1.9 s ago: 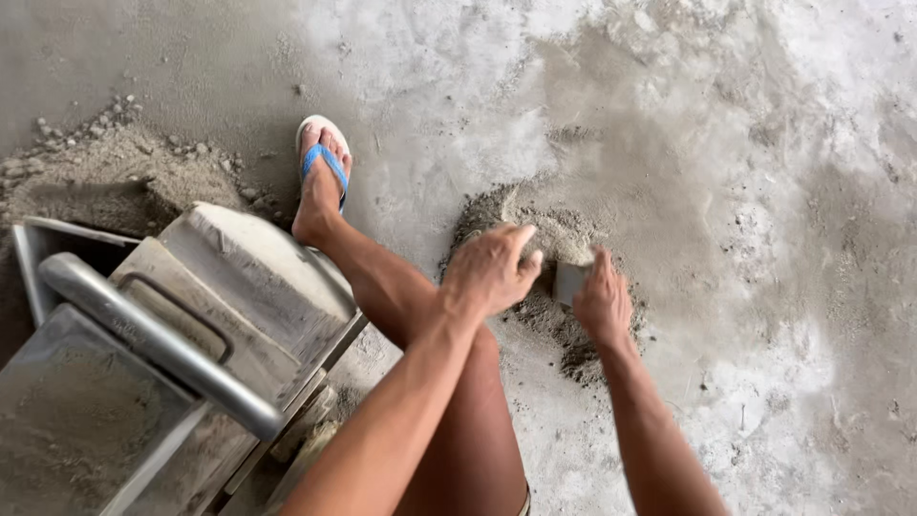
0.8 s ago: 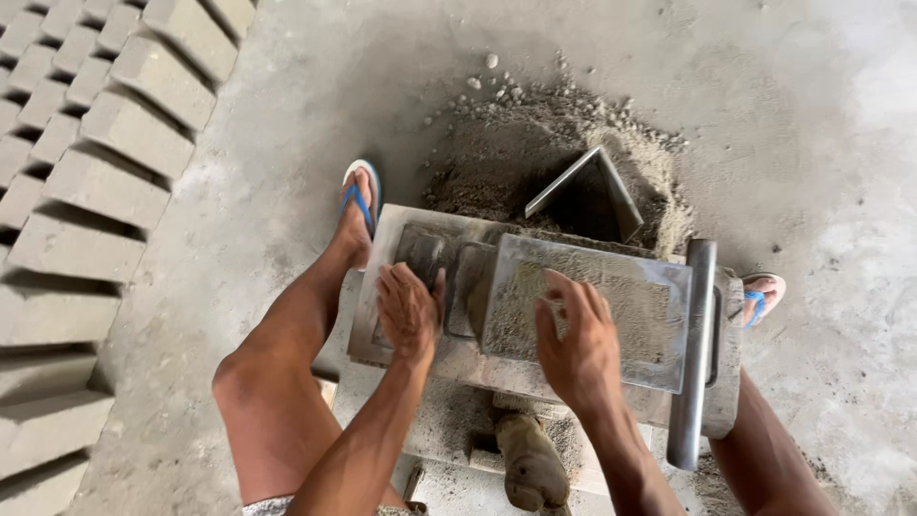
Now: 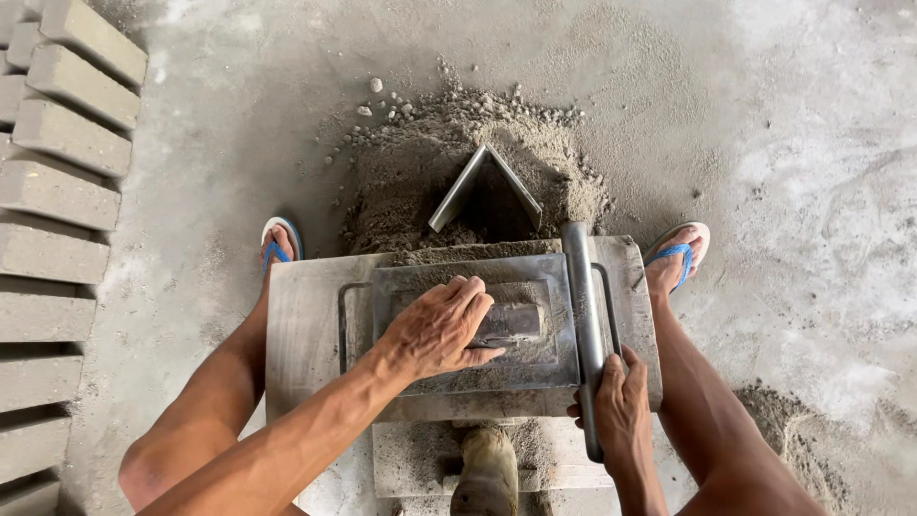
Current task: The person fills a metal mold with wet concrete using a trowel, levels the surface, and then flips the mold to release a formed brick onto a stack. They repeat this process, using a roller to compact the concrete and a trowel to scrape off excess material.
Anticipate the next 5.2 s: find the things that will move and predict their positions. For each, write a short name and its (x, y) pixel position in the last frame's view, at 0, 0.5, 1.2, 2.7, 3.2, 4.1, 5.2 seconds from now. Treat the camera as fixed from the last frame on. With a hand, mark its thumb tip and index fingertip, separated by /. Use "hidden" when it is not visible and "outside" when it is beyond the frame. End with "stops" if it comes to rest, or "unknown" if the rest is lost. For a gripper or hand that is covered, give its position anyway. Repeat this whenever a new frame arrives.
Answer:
metal press lid: (484, 321) (484, 312) (466, 311) (473, 308) (468, 313) (469, 315) (479, 320)
steel roller rod: (585, 338) (591, 372) (489, 395) (528, 388) (477, 396) (501, 404) (628, 314)
left hand: (507, 361)/(480, 314) (515, 352)/(502, 275) (444, 384)/(421, 296) (449, 378)/(426, 292) (434, 378)/(417, 300) (438, 383)/(419, 299) (359, 282)/(364, 305)
right hand: (620, 364)/(621, 355) (622, 397)/(634, 367) (453, 352)/(458, 379) (507, 338)/(507, 379) (452, 362)/(458, 399) (479, 374)/(476, 404) (655, 409)/(673, 420)

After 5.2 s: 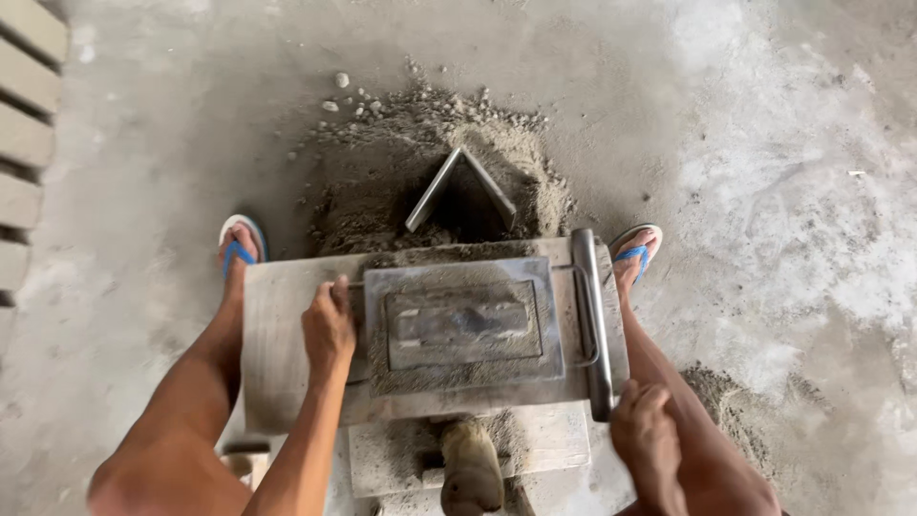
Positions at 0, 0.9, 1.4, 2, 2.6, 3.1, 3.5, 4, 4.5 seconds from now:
rectangular metal brick mold with handles: (461, 322) (457, 263) outside (480, 452) (461, 426) stops
metal press lid: (463, 324) (458, 265) outside outside outside outside (315, 350) (289, 335) (297, 341)
fresh concrete brick: hidden hidden hidden (485, 482) (485, 482) (485, 482) (485, 482) (485, 482) (496, 498)
left hand: (344, 289)/(346, 312) (336, 222)/(340, 239) (369, 461)/(369, 481) (382, 452)/(384, 459) outside/(519, 510) outside/(522, 511) (354, 365)/(311, 358) (325, 350)/(278, 345) (384, 460)/(418, 467)
right hand: (626, 400)/(640, 408) (564, 210)/(561, 213) (636, 471)/(610, 493) (572, 426)/(559, 430) outside/(604, 509) outside (359, 354)/(342, 305) (417, 359)/(405, 318) (574, 461)/(560, 462)

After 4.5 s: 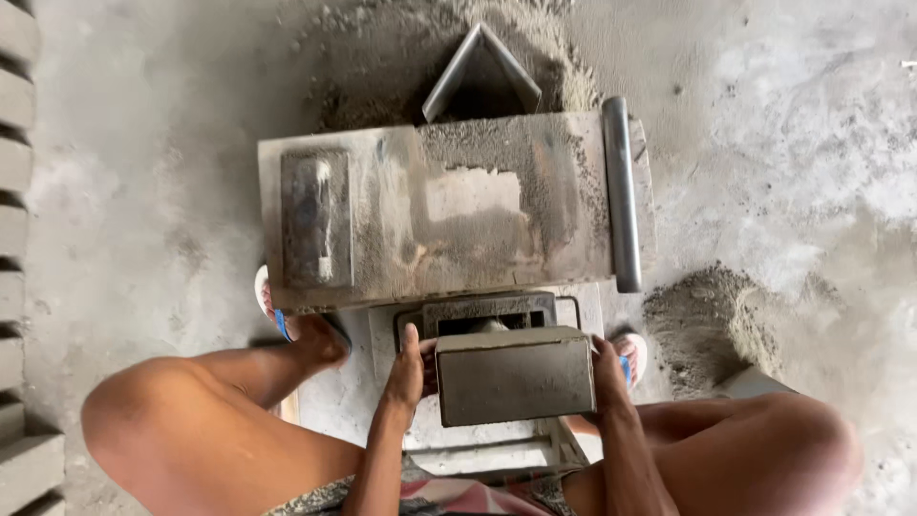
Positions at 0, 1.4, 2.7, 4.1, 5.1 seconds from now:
black rectangular base plate: hidden hidden hidden (85, 395) outside
fresh concrete brick: (514, 377) hidden outside (22, 405) hidden

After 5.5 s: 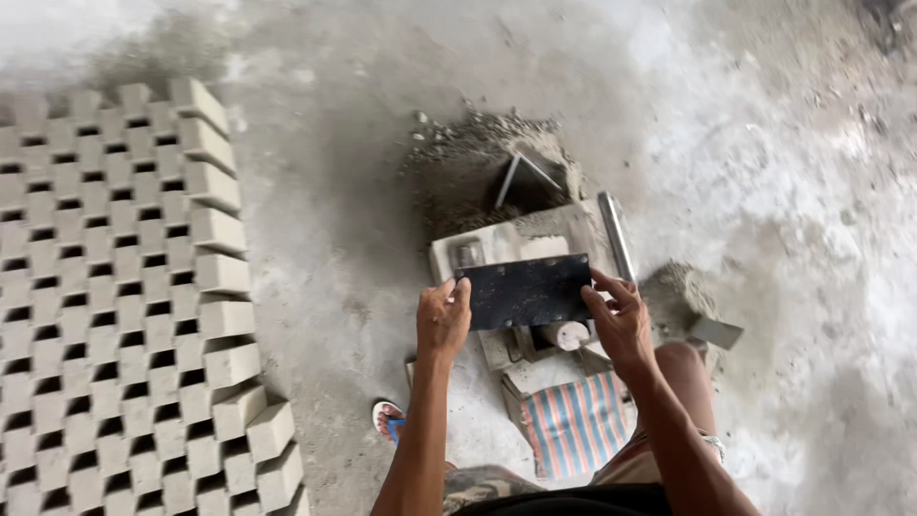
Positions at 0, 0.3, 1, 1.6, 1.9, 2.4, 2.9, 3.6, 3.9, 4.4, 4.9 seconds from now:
rectangular metal brick mold with handles: (530, 344) (530, 344) (530, 344) (530, 344) (530, 344) (530, 344) (554, 328) (574, 350) (554, 273) stops
black rectangular base plate: (523, 291) (618, 258) (579, 271) (559, 243) (557, 255) stops
left hand: (469, 292)/(467, 301) (588, 259)/(565, 261) (575, 280)/(547, 272) (555, 254)/(525, 246) (550, 268)/(521, 258) (535, 269)/(529, 271) (525, 334)/(511, 338) (514, 330)/(524, 344) (505, 268)/(512, 280) (503, 209)/(489, 210) (493, 191)/(491, 192)
right hand: (588, 296)/(595, 279) (673, 265)/(672, 250) (604, 274)/(611, 261) (591, 245)/(590, 230) (585, 254)/(588, 239) (603, 248)/(602, 256) (593, 316)/(602, 319) (641, 302)/(636, 313) (628, 238)/(618, 245) (603, 196)/(601, 188) (556, 165)/(557, 161)

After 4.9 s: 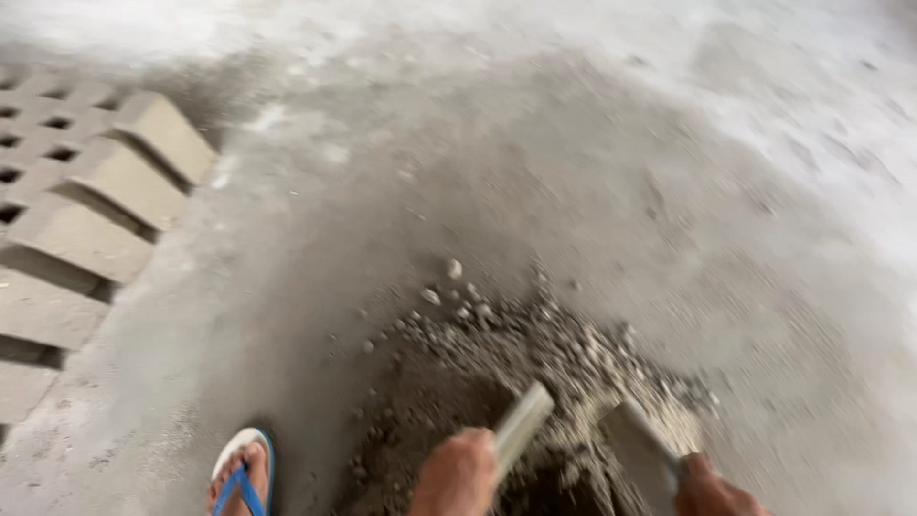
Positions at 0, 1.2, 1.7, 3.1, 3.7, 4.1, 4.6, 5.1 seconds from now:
metal scraper plate: (516, 427) (500, 395) (561, 340) (497, 464) outside outside outside outside
metal scraper plate: (642, 447) (603, 412) (604, 339) (655, 501) outside outside hidden outside
left hand: (495, 479)/(490, 478) (472, 430)/(475, 449) (537, 355)/(543, 351) outside outside outside outside outside
right hand: (681, 503)/(686, 490) (655, 451)/(638, 424) (631, 366)/(619, 356) outside outside outside unknown

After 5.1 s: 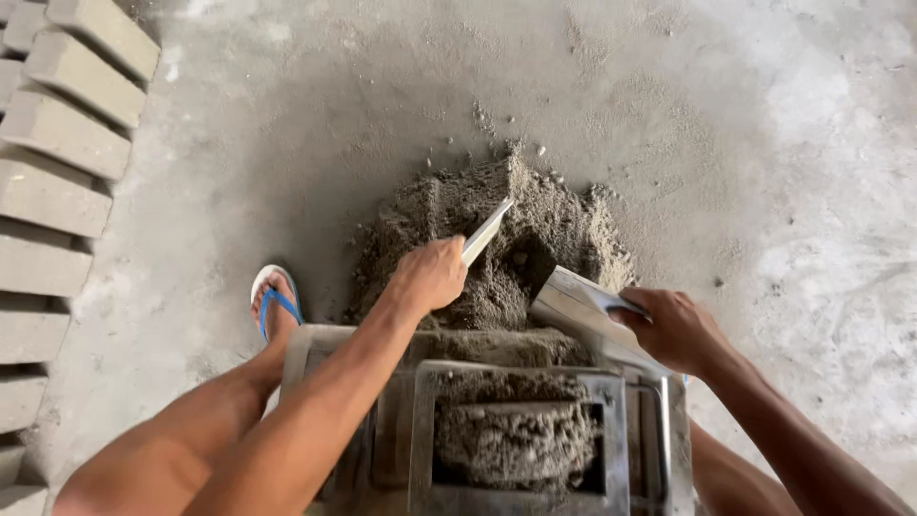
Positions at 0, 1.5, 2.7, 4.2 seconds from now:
metal scraper plate: (484, 234) (489, 397) (461, 243) (554, 430)
metal scraper plate: (587, 308) (621, 511) (471, 305) outside
left hand: (460, 274)/(462, 253) (451, 463)/(461, 433) (439, 265)/(446, 256) (499, 460)/(542, 433)
right hand: (617, 323)/(631, 337) outside (500, 312)/(505, 319) outside

